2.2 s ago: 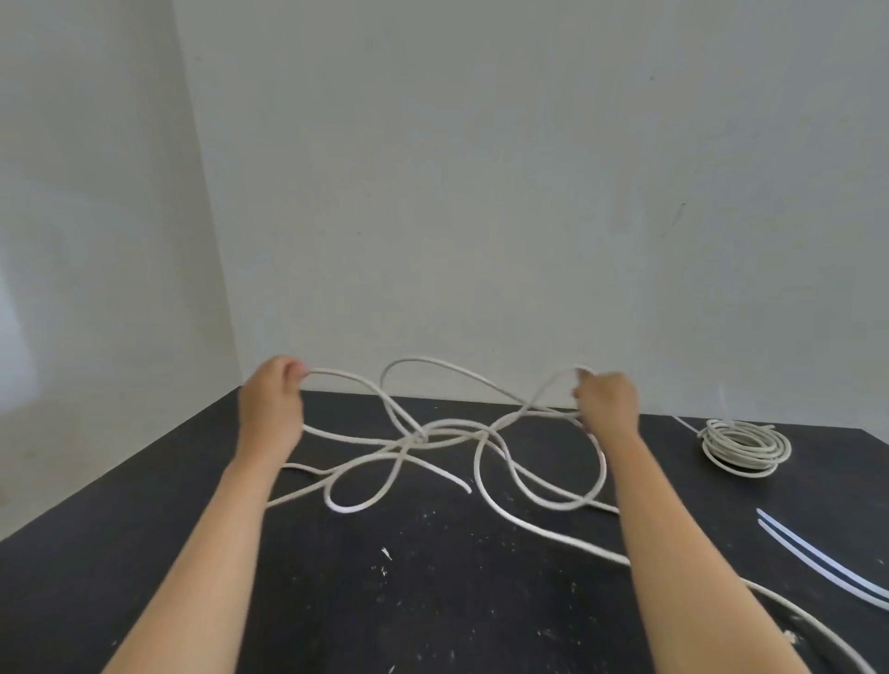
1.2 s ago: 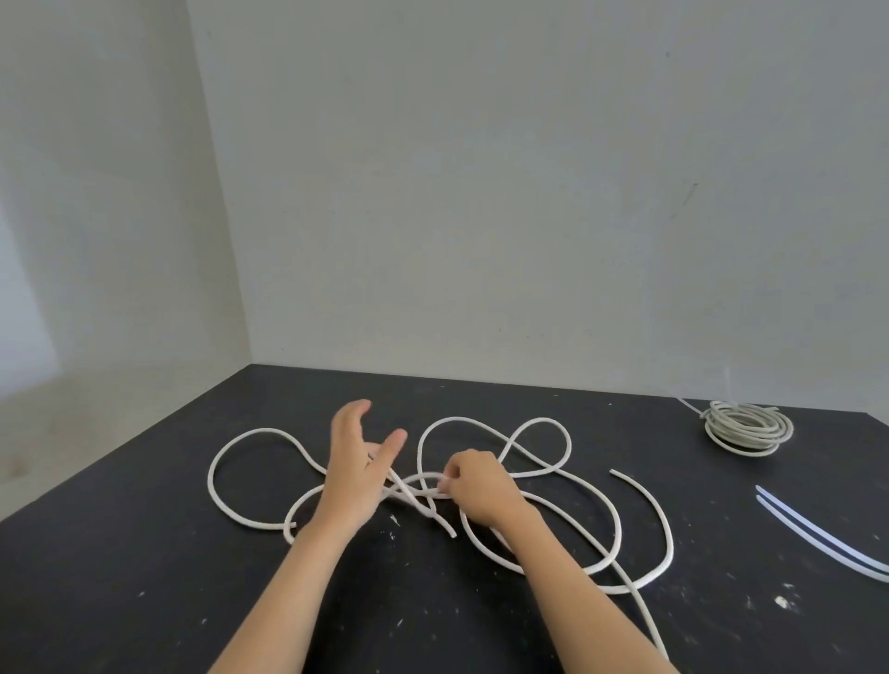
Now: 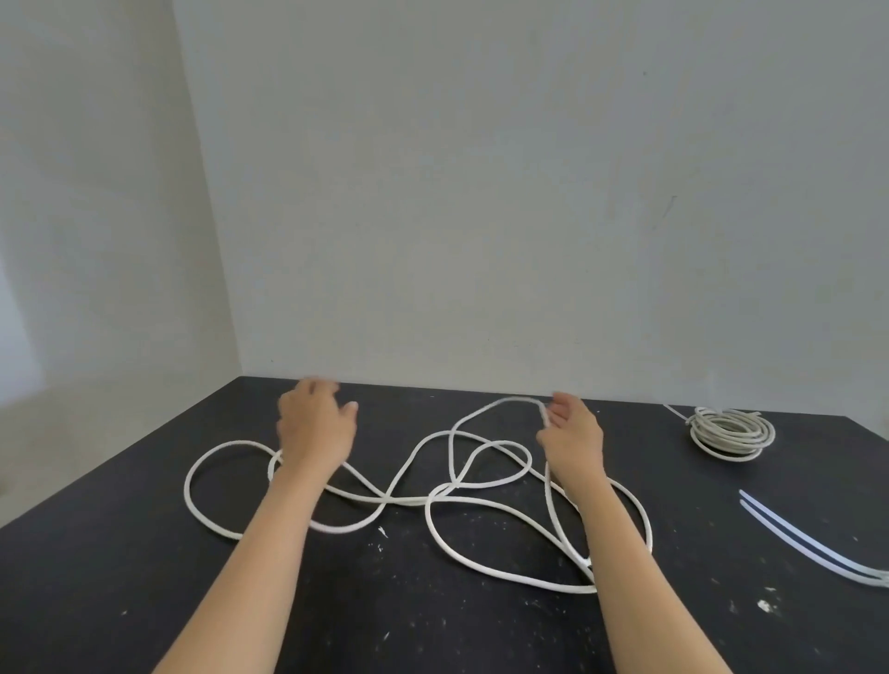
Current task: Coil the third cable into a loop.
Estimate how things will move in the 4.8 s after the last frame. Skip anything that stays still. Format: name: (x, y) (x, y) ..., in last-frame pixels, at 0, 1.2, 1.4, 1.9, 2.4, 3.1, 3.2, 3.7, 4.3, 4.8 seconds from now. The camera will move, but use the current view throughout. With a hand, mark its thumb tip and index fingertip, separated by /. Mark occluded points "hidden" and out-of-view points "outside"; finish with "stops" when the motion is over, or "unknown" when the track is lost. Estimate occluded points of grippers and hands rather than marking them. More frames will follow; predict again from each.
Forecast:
long white cable: (456, 452) (408, 414) (426, 418) (458, 487) (465, 471) (439, 467) (438, 467) (448, 459) (457, 461) (454, 467)
left hand: (348, 399)/(329, 381) (343, 376)/(353, 367) (373, 386)/(378, 380) (421, 438)/(445, 439) (444, 443)/(469, 448) (413, 417)/(434, 420) (413, 439)/(436, 430) (396, 480)/(420, 489) (454, 412)/(465, 428) (462, 431)/(472, 438)
right hand: (551, 439)/(553, 395) (443, 438)/(440, 458) (478, 420)/(460, 426) (529, 420)/(512, 415) (527, 442)/(508, 452) (510, 432)/(508, 455) (534, 414)/(527, 430) (620, 410)/(609, 416) (469, 462)/(483, 462) (473, 414)/(464, 413)

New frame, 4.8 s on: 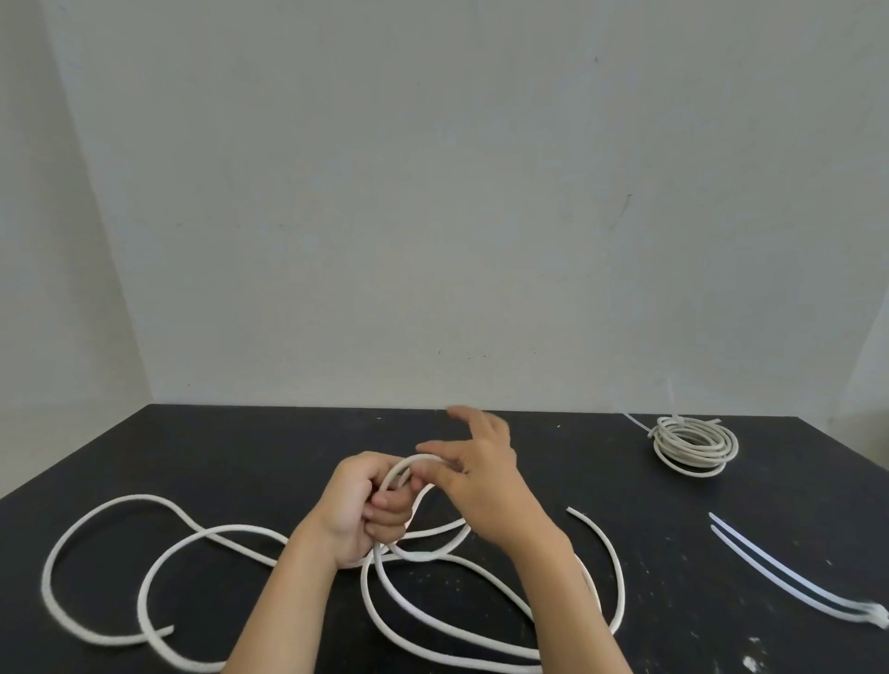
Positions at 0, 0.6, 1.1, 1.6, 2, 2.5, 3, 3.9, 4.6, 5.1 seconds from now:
long white cable: (392, 528) (409, 544) (341, 509) (369, 513) (415, 483) (365, 478) (415, 500) (437, 518) (436, 481) (428, 479)
left hand: (402, 480)/(413, 492) (418, 496)/(427, 500) (307, 430)/(293, 437) (325, 457)/(310, 466) (396, 473)/(401, 490) (313, 410)/(322, 423) (391, 439)/(370, 468) (428, 461)/(452, 467) (402, 423)/(412, 453) (394, 422)/(401, 461)
right hand: (415, 458)/(405, 454) (448, 449)/(434, 432) (366, 525)/(352, 560) (472, 497)/(470, 508) (444, 456)/(431, 470) (425, 541)/(417, 551) (446, 410)/(396, 462) (468, 430)/(468, 462) (471, 427)/(452, 453) (476, 441)/(458, 463)

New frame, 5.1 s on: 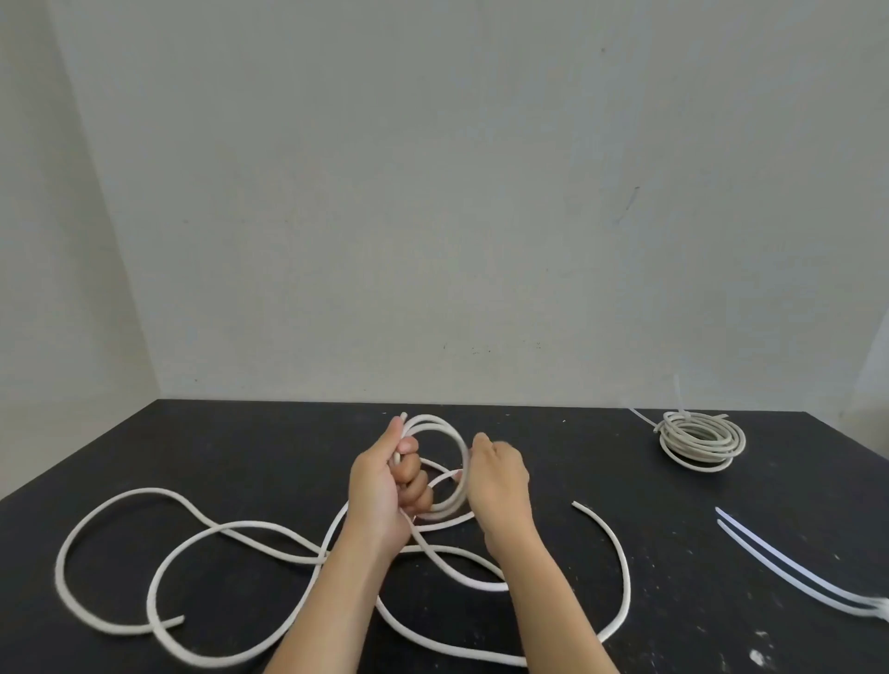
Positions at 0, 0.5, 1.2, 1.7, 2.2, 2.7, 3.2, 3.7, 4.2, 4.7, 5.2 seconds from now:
long white cable: (433, 472) (441, 454) (498, 451) (444, 475) (441, 496) (424, 539) (368, 503) (339, 439) (345, 424) (420, 468) (416, 508)
left hand: (400, 417)/(406, 455) (457, 446)/(482, 452) (463, 452)/(498, 522) (423, 432)/(443, 443) (436, 431)/(417, 456) (436, 466)/(399, 484) (373, 440)/(327, 460) (295, 383)/(277, 428) (293, 370)/(303, 415) (413, 414)/(421, 456) (423, 431)/(412, 476)
right hand: (481, 435)/(464, 457) (467, 416)/(445, 445) (554, 385)/(536, 418) (463, 407)/(488, 447) (450, 425)/(454, 463) (451, 463)/(422, 414) (462, 452)/(464, 462) (448, 459)/(450, 487) (414, 466)/(440, 501) (425, 483)/(417, 497) (443, 512)/(438, 485)

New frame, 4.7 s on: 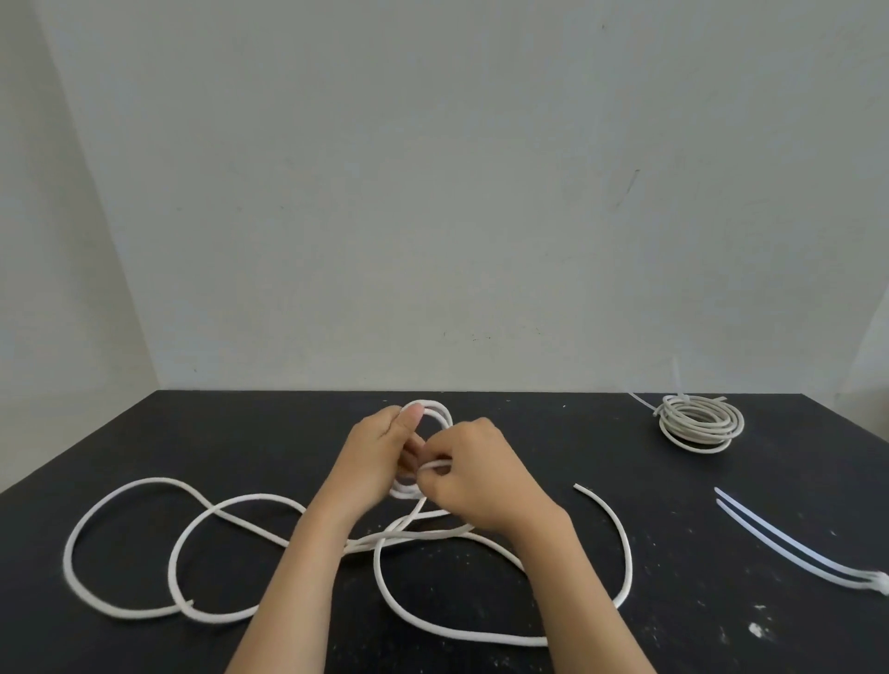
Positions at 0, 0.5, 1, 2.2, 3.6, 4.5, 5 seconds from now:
long white cable: (424, 452) (420, 491) (416, 473) (455, 512) (493, 417) (417, 477) (368, 370)
left hand: (415, 399)/(425, 440) (426, 416)/(416, 460) (423, 445)/(412, 449) (439, 410)/(452, 441) (426, 430)/(447, 458) (434, 407)/(409, 442) (368, 304)/(332, 336)
right hand: (429, 467)/(421, 480) (448, 495)/(443, 469) (436, 446)/(420, 452) (428, 402)/(468, 459) (557, 378)/(532, 416) (459, 400)/(426, 437) (437, 342)/(415, 366)

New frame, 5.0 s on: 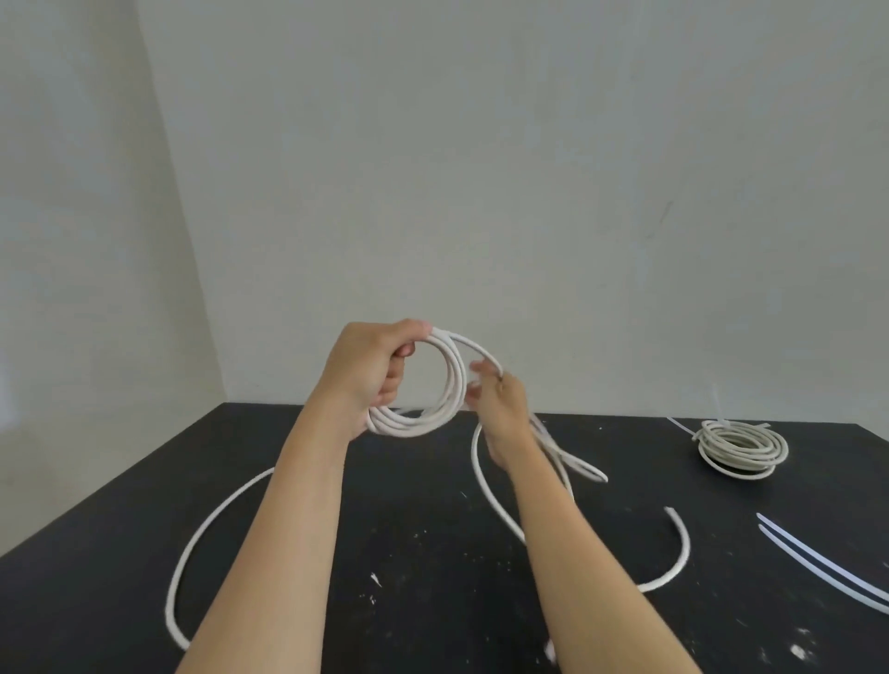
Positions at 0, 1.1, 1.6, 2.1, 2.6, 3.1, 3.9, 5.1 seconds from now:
long white cable: (421, 385) (404, 444) (367, 394) (414, 398) (452, 414) (477, 418) (582, 388) (590, 417)
shorter white cable: (476, 452) (476, 452) (476, 452) (476, 452) (476, 452) (476, 452) (458, 436) (413, 495)
left hand: (426, 327)/(398, 354) (433, 387)/(399, 418) (340, 337)/(333, 376) (373, 352)/(400, 395) (404, 365)/(423, 404) (439, 366)/(453, 407) (357, 416)/(364, 412) (332, 446)/(313, 470)
right hand: (480, 362)/(460, 383) (491, 416)/(492, 432) (504, 417)/(507, 438) (455, 461)/(446, 462) (454, 421)/(450, 426) (484, 388)/(483, 409) (573, 400)/(577, 398) (589, 425)/(585, 428)

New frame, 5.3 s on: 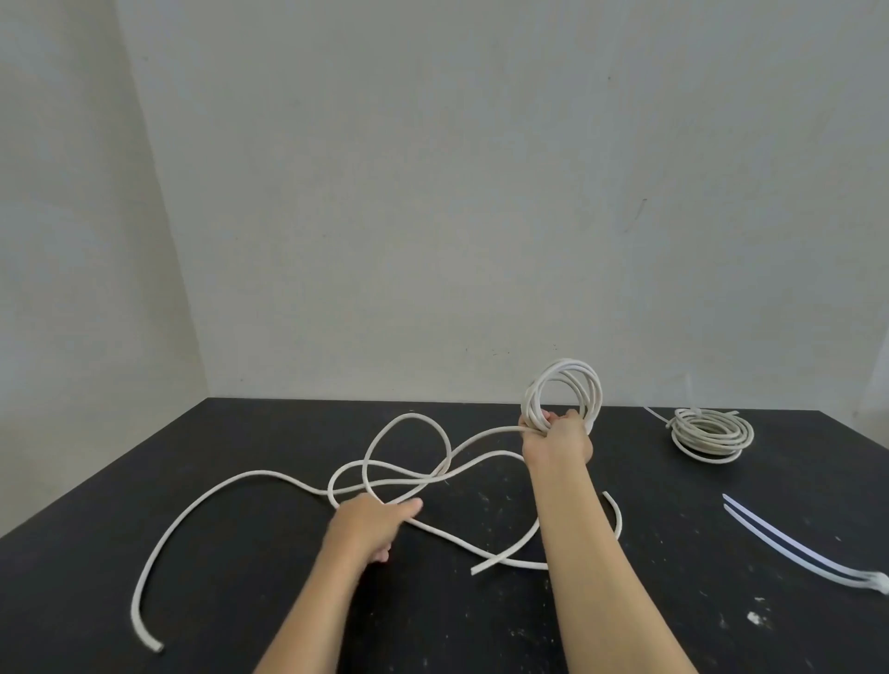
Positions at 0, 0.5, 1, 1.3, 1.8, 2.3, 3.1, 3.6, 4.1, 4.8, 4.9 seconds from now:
long white cable: (561, 400) (597, 415) (528, 401) (510, 419) (468, 454) (429, 464) (343, 392) (326, 402) (385, 401) (329, 404) (329, 405)
shorter white cable: (372, 493) (354, 423) (384, 422) (384, 422) (384, 422) (384, 422) (384, 422) (384, 422) (442, 497) (406, 453) (399, 454)
left hand: (414, 499)/(389, 536) (283, 451)/(267, 452) (457, 434)/(490, 447) (437, 424)/(446, 414) (483, 407)/(472, 434) (460, 444)/(440, 440) (337, 349)/(318, 372) (327, 360)/(302, 387) (389, 367)/(361, 390) (325, 354)/(303, 390) (327, 357)/(306, 392)
right hand: (557, 408)/(552, 411) (601, 420)/(591, 425) (533, 407)/(519, 413) (527, 411)/(514, 420) (486, 422)/(482, 443) (483, 397)/(471, 402) (547, 415)/(542, 406) (584, 443)/(572, 445) (462, 463)/(439, 446) (476, 370)/(487, 394) (500, 373)/(500, 376)

